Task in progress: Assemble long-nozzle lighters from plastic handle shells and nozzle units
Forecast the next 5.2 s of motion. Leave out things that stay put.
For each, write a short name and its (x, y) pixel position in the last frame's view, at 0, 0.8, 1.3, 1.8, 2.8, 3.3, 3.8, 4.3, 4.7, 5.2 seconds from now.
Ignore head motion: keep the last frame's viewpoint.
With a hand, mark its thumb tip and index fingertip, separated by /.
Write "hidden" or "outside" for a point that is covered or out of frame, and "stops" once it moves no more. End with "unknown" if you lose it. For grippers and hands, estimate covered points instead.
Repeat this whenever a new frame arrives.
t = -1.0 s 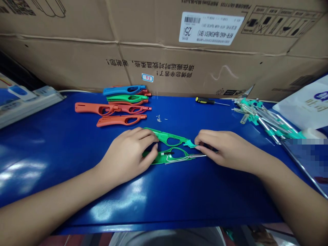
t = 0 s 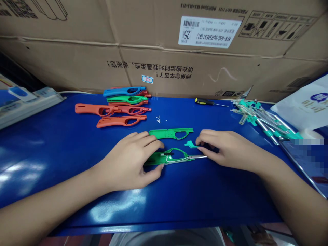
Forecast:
teal plastic trigger: (190, 144) (181, 154) (182, 154) (182, 154) (179, 154) (179, 154) (178, 154) (175, 154) (173, 156) (169, 155)
left hand: (162, 164)/(164, 151) (166, 162)/(170, 156) (167, 163)/(169, 157) (167, 163)/(169, 156) (166, 161)/(174, 152) (166, 162)/(175, 152) (166, 161)/(175, 153) (166, 157)/(174, 145) (171, 158)/(172, 151) (167, 155)/(170, 149)
right hand: (201, 148)/(198, 148) (193, 155)/(192, 159) (193, 154)/(194, 160) (192, 155)/(191, 160) (189, 159)/(190, 161) (189, 157)/(188, 161) (189, 158)/(186, 159) (189, 159)/(186, 161) (187, 159)/(180, 159) (193, 160)/(190, 156)

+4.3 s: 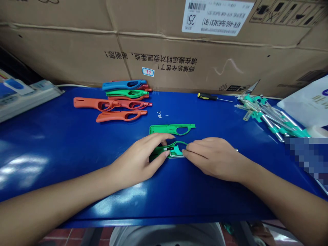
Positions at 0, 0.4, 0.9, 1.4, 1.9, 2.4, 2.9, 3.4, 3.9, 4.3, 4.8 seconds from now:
teal plastic trigger: (176, 150) (175, 152) (170, 151) (169, 149) (168, 148) (171, 152) (175, 147) stops
left hand: (168, 153)/(176, 140) (172, 154)/(174, 147) (169, 151)/(171, 145) (168, 148)/(173, 141) (169, 149)/(173, 142) (171, 153)/(176, 144) (167, 152)/(175, 141) (166, 155)/(172, 151) (167, 155)/(173, 153) stops
right hand: (191, 156)/(187, 157) (189, 155)/(182, 155) (195, 156)/(192, 152) (195, 151)/(192, 151) (195, 148)/(194, 153) (188, 154)/(190, 154) (194, 151)/(193, 149) (185, 157)/(184, 154) (189, 158)/(189, 160) (186, 153)/(186, 154) (192, 154)/(182, 152)

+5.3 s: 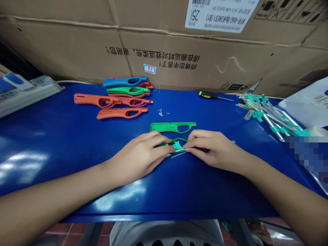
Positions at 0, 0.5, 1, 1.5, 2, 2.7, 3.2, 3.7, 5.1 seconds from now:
right hand: (188, 149)/(184, 153) (188, 150)/(185, 153) (189, 152)/(185, 155) (193, 153)/(186, 153) (189, 153)/(185, 155) (190, 151)/(185, 156) (197, 151)/(193, 158) (196, 152)/(193, 159) (193, 145)/(183, 140)

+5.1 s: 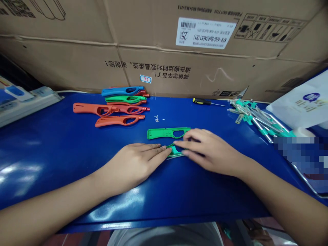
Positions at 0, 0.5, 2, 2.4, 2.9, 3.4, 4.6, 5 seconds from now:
green handle shell with metal nozzle: (171, 151) (171, 151) (161, 157) (170, 155) (167, 155) (171, 155) stops
clear lighter gas tank: (239, 119) (238, 117) (163, 152) (164, 148) (161, 147) (163, 153) stops
left hand: (161, 161)/(170, 152) (163, 161)/(174, 151) (170, 159)/(176, 152) (163, 155)/(172, 146) (160, 145)/(168, 148) (166, 157)/(171, 153) stops
right hand: (187, 149)/(178, 144) (231, 119)/(235, 118) (175, 163)/(174, 158) (182, 156)/(180, 154) (182, 158)/(180, 159) stops

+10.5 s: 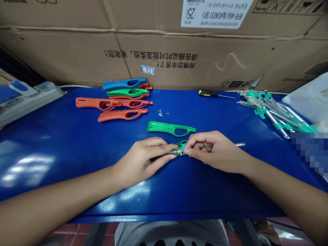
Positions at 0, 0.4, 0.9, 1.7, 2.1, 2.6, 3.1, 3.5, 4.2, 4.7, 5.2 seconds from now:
clear lighter gas tank: (170, 152) (170, 152) (170, 152) (167, 151) (168, 151) (168, 150) (167, 150) (167, 150) (168, 151) (167, 150) (164, 146)
left hand: (172, 157)/(181, 149) (172, 158)/(182, 149) (173, 158)/(182, 148) (173, 155)/(179, 148) (173, 156)/(180, 147) (172, 153)/(179, 146) (171, 154)/(179, 146) (171, 154)/(179, 146) (171, 155)/(180, 146) (171, 154)/(178, 145) (168, 150)/(175, 143)
right hand: (185, 153)/(187, 156) (184, 154)/(187, 155) (183, 151)/(186, 154) (184, 148)/(186, 149) (185, 150)/(187, 151) (182, 147)/(189, 153) (182, 148)/(186, 151) (183, 149)/(186, 153) (182, 149)/(186, 156) (183, 149)/(187, 155) (187, 143)/(183, 140)

